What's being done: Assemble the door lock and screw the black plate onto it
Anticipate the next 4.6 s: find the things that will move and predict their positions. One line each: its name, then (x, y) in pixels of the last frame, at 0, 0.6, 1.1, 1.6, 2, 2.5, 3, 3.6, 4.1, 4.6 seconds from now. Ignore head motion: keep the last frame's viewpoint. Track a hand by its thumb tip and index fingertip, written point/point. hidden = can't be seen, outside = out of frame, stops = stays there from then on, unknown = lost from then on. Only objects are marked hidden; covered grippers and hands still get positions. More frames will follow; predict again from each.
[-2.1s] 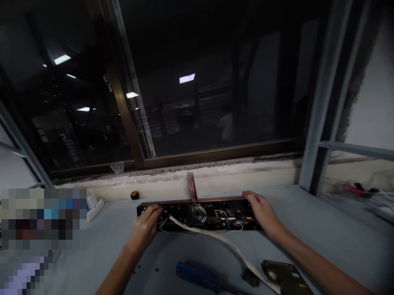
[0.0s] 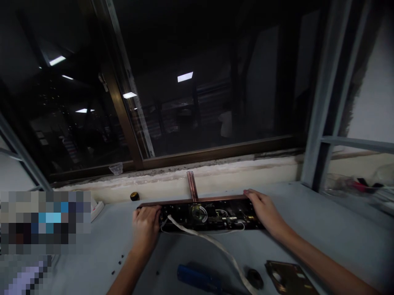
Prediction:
white cable with small circuit board: (212, 240) (214, 241) (210, 242) (201, 234) (201, 234) (201, 234) (201, 234) (201, 234) (195, 224) (205, 207)
left hand: (158, 211)/(161, 208) (157, 210)/(162, 208) (158, 211)/(162, 209) (137, 215)/(138, 200) (138, 211)/(145, 204) (134, 210)/(138, 211) (156, 225)/(163, 221) (150, 239)/(158, 223) (150, 230)/(156, 215) (150, 227)/(159, 216)
right hand: (244, 192)/(246, 202) (244, 192)/(246, 201) (245, 193)/(245, 201) (248, 203)/(240, 200) (247, 197)/(242, 203) (244, 191)/(242, 194) (237, 216)/(240, 224) (247, 219)/(243, 222) (188, 221)/(179, 216) (192, 205)/(183, 210)

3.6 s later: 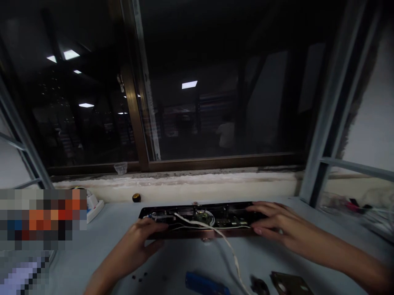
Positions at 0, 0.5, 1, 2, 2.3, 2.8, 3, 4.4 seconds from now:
white cable with small circuit board: (222, 234) (214, 230) (221, 214) (219, 196) (220, 198) (202, 205) stops
small dark metal ring: (260, 286) hidden hidden hidden hidden (261, 286) (254, 275) (204, 218)
left hand: (159, 241)/(168, 226) (159, 232)/(165, 218) (159, 229)/(168, 219) (183, 222)/(191, 215) (182, 222)/(191, 213) (171, 208)/(176, 203) (157, 205)/(160, 200) (145, 208)/(149, 203)
right hand: (257, 229)/(252, 232) (199, 227)/(189, 221) (202, 210)/(192, 215) (220, 196)/(217, 202) (221, 194)/(219, 199) (262, 294)/(249, 289) (248, 272)/(241, 273) (290, 292)/(273, 271)

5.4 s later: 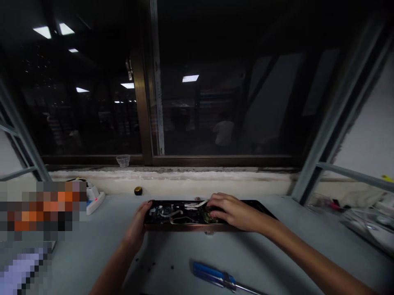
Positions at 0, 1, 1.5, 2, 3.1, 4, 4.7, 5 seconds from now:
white cable with small circuit board: (202, 202) (202, 202) (202, 202) (202, 202) (218, 176) (216, 164) (245, 215) (245, 215)
long black back plate: outside outside outside (250, 275) (252, 167) (231, 168) (219, 190) (217, 201)
left hand: (153, 202)/(156, 201) (146, 204)/(144, 196) unknown

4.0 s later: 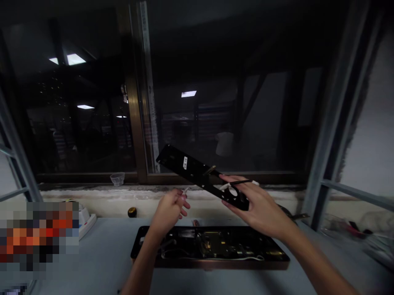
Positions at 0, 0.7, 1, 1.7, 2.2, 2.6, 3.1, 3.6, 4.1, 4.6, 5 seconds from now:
white cable with small circuit board: (208, 188) (236, 260) stops
long black back plate: (228, 188) (215, 216) (214, 227) (212, 240) (209, 242) (209, 243) (210, 242) (209, 242) (208, 242) (205, 243) (204, 242)
left hand: (185, 196)/(187, 200) (171, 203)/(170, 192) (190, 241)/(186, 209) (190, 270)/(190, 228) (186, 272)/(185, 233) (187, 277)/(189, 232) (186, 230)/(191, 236) (185, 231)/(192, 236) (151, 220)/(153, 229) (145, 228)/(148, 223) (146, 226)/(149, 224)
right hand: (225, 201)/(220, 178) (209, 226)/(198, 206) (211, 245)/(199, 218) (216, 275)/(197, 228) (211, 275)/(194, 228) (211, 268)/(195, 232) (208, 229)/(200, 234) (211, 239)/(201, 231) (218, 278)/(197, 230) (262, 226)/(251, 214) (256, 232)/(246, 228)

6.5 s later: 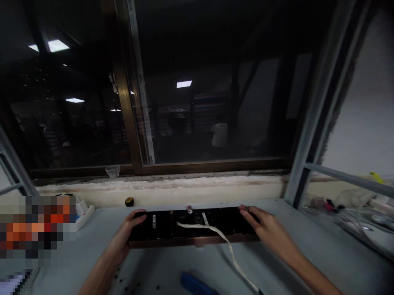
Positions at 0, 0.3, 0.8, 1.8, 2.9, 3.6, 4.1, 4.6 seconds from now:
left hand: (147, 215)/(146, 211) (147, 216)/(145, 210) (142, 209)/(146, 212) (154, 221)/(158, 213) (175, 218)/(178, 222) (143, 213)/(149, 221) (145, 211)/(150, 220) (147, 211)/(149, 218)

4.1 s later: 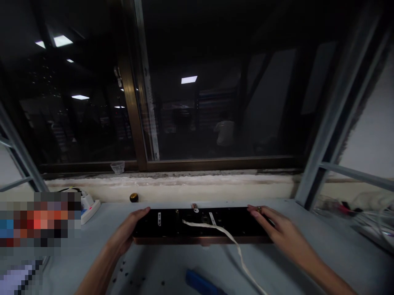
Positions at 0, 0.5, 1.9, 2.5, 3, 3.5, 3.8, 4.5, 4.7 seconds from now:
white cable with small circuit board: (230, 235) (230, 235) (228, 234) (214, 204) (223, 215) (235, 230) stops
left hand: (151, 207)/(155, 216) (152, 207)/(154, 214) (153, 208)/(152, 204) (183, 216)/(181, 223) (182, 222)/(183, 211) (174, 222)/(177, 212) (149, 211)/(153, 218) (151, 212)/(150, 214) (149, 211)/(152, 214)
right hand: (252, 212)/(252, 219) (253, 214)/(251, 218) (216, 230)/(211, 223) (203, 204)/(204, 211) (218, 217)/(211, 221) (253, 209)/(245, 200) (256, 210)/(250, 203) (262, 221)/(256, 208) (264, 217)/(255, 208)

